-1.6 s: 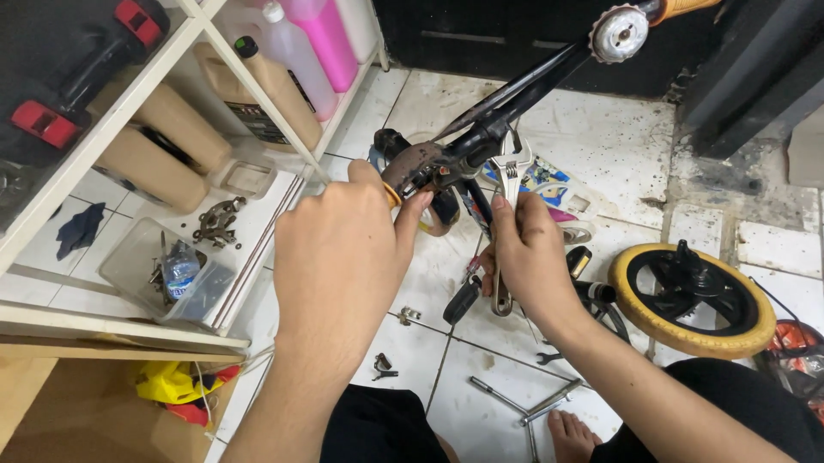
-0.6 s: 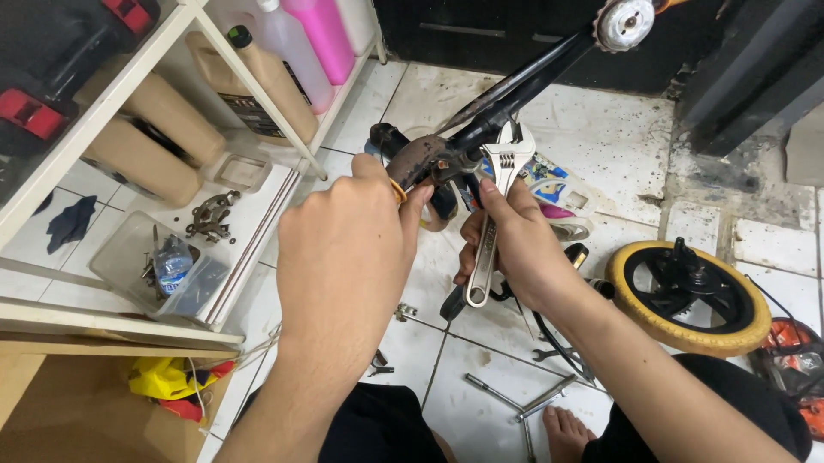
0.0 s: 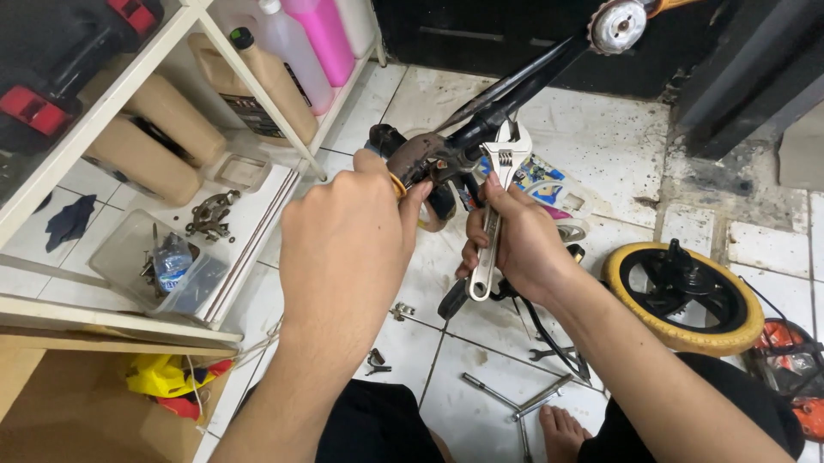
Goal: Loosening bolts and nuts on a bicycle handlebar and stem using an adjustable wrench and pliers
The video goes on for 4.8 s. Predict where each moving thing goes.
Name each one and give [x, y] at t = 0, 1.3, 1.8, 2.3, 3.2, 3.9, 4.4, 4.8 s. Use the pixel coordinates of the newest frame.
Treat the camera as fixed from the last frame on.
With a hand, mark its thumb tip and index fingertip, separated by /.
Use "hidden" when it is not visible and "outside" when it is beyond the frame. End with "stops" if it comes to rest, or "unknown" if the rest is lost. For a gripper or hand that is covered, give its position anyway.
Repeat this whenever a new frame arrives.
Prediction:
silver adjustable wrench: [497, 198] [574, 161] [555, 92] [563, 84] [535, 205] [542, 203] [548, 197] [572, 137]
left hand: [412, 186]/[368, 197] [410, 202]/[363, 219] [406, 207]/[361, 226] [401, 206]/[360, 220] [406, 209]/[353, 225] stops
right hand: [496, 174]/[481, 197] [560, 179]/[568, 160] [572, 100]/[566, 79] [589, 78]/[588, 66] [528, 219]/[532, 205] [531, 213]/[541, 190] [535, 208]/[548, 184] [570, 152]/[555, 129]

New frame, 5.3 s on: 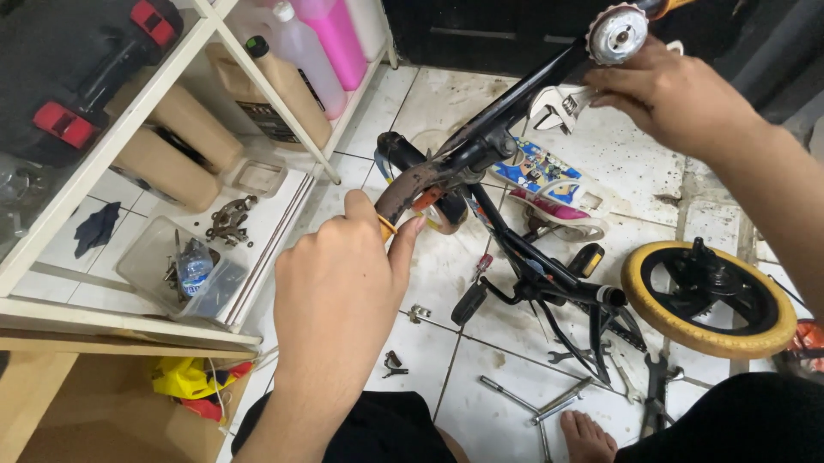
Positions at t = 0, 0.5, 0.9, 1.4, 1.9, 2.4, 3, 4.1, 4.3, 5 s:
silver adjustable wrench: [594, 91] [582, 196] [535, 218] [527, 223] [516, 224] [510, 230] [514, 228] [506, 230] stops
small black bicycle with orange handlebar grips: [470, 166] [473, 171] [469, 172] [469, 174] [468, 174] [460, 180] [460, 180] [466, 181] [465, 182] [456, 184]
left hand: [409, 218]/[362, 242] [413, 222]/[357, 243] [410, 226]/[357, 246] stops
right hand: [603, 103]/[598, 78] [571, 208]/[569, 202] [526, 226]/[526, 221] [516, 231]/[516, 224] [499, 236]/[499, 243] [492, 237]/[485, 243] [504, 231]/[497, 217] [499, 225]/[489, 216] [497, 226]/[492, 228] [511, 208]/[493, 239]

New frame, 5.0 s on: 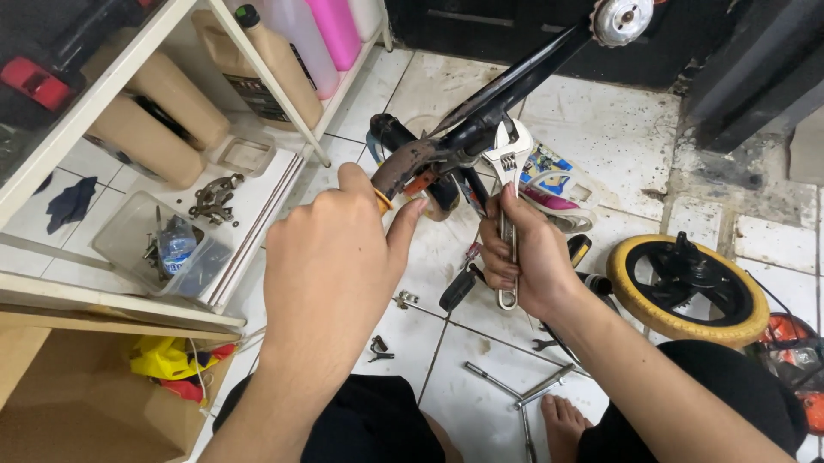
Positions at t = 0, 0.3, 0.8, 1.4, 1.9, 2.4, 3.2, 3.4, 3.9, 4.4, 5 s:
silver adjustable wrench: [509, 201] [527, 205] [560, 192] [579, 81] [597, 108] [572, 141] [560, 133] [557, 131] [542, 136] [574, 135] [563, 136]
small black bicycle with orange handlebar grips: [461, 149] [462, 152] [465, 150] [462, 142] [456, 144] [444, 141] [449, 139] [450, 139] [451, 141] [456, 141] [462, 141]
left hand: [412, 199]/[355, 217] [415, 205]/[356, 222] [409, 203]/[361, 225] [411, 195]/[362, 213] [414, 198]/[366, 216] [413, 192]/[369, 203] [415, 194]/[363, 213] stops
right hand: [513, 181]/[493, 213] [512, 212]/[521, 198] [539, 196]/[555, 176] [597, 87]/[577, 58] [602, 120]/[605, 104] [528, 134]/[530, 109] [501, 142]/[517, 119] [511, 132]/[510, 117] [502, 139]/[517, 136] [528, 131]/[525, 96] [523, 128]/[509, 109]

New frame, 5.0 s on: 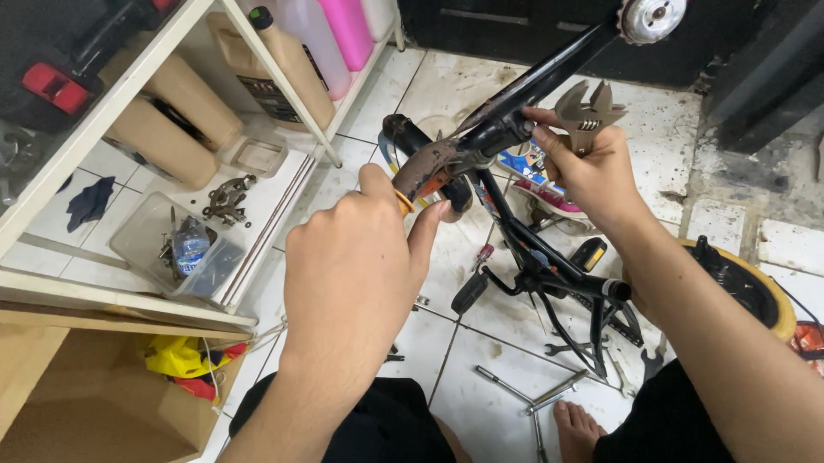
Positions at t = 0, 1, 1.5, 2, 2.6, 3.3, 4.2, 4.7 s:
silver adjustable wrench: [581, 143] [585, 141] [565, 150] [564, 148] [567, 151] [566, 141] [567, 132] [577, 128]
left hand: [432, 201]/[376, 215] [436, 202]/[380, 217] [435, 204]/[377, 218] [436, 200]/[376, 217] [438, 201]/[375, 219] [435, 196]/[375, 216] [446, 195]/[386, 205] [451, 191]/[389, 205]
right hand: [539, 134]/[525, 115] [544, 132]/[529, 122] [523, 142]/[532, 127] [520, 148]/[539, 128] [528, 148]/[537, 128] [523, 141]/[545, 133] [532, 133]/[527, 118] [534, 130]/[540, 117]

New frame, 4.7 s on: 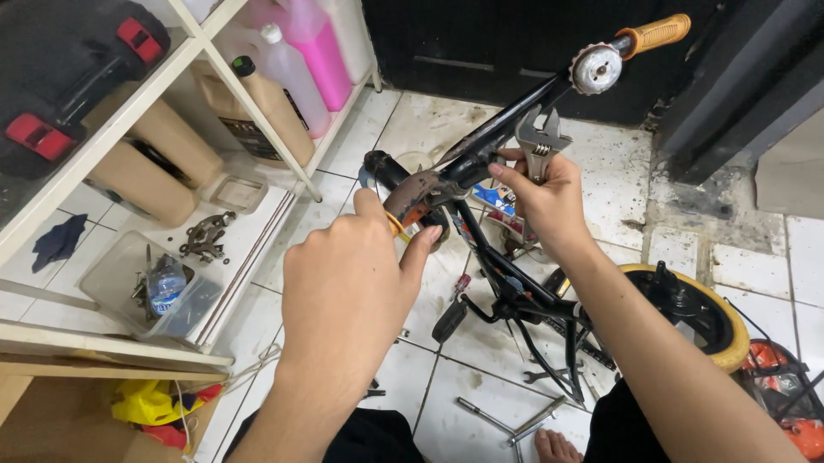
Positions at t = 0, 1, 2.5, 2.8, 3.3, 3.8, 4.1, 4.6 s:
right hand: [498, 171]/[503, 159] [500, 174]/[521, 161] [504, 174]/[497, 150] [493, 173]/[501, 165] [493, 170]/[503, 162] [498, 175]/[507, 166] [506, 171]/[498, 149] [503, 171]/[496, 150]

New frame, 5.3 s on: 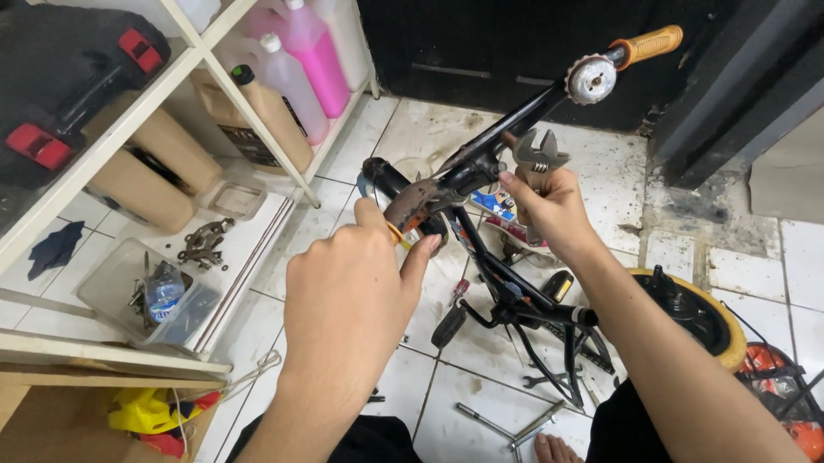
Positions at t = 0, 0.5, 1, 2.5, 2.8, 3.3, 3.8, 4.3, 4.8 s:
silver adjustable wrench: [534, 183] [537, 187] [537, 190] [527, 190] [527, 191] [540, 186] [543, 184] [560, 175] [597, 173]
long steel stem bolt: [501, 167] [500, 171] hidden hidden hidden [499, 170] [508, 162] [511, 161] [531, 153]
right hand: [506, 179]/[521, 203] [500, 185]/[507, 145] [500, 187]/[518, 221] [505, 185]/[504, 173] [486, 187]/[498, 182] [495, 182]/[508, 176] [502, 170]/[509, 163] [511, 170]/[532, 149] [552, 148]/[566, 128]

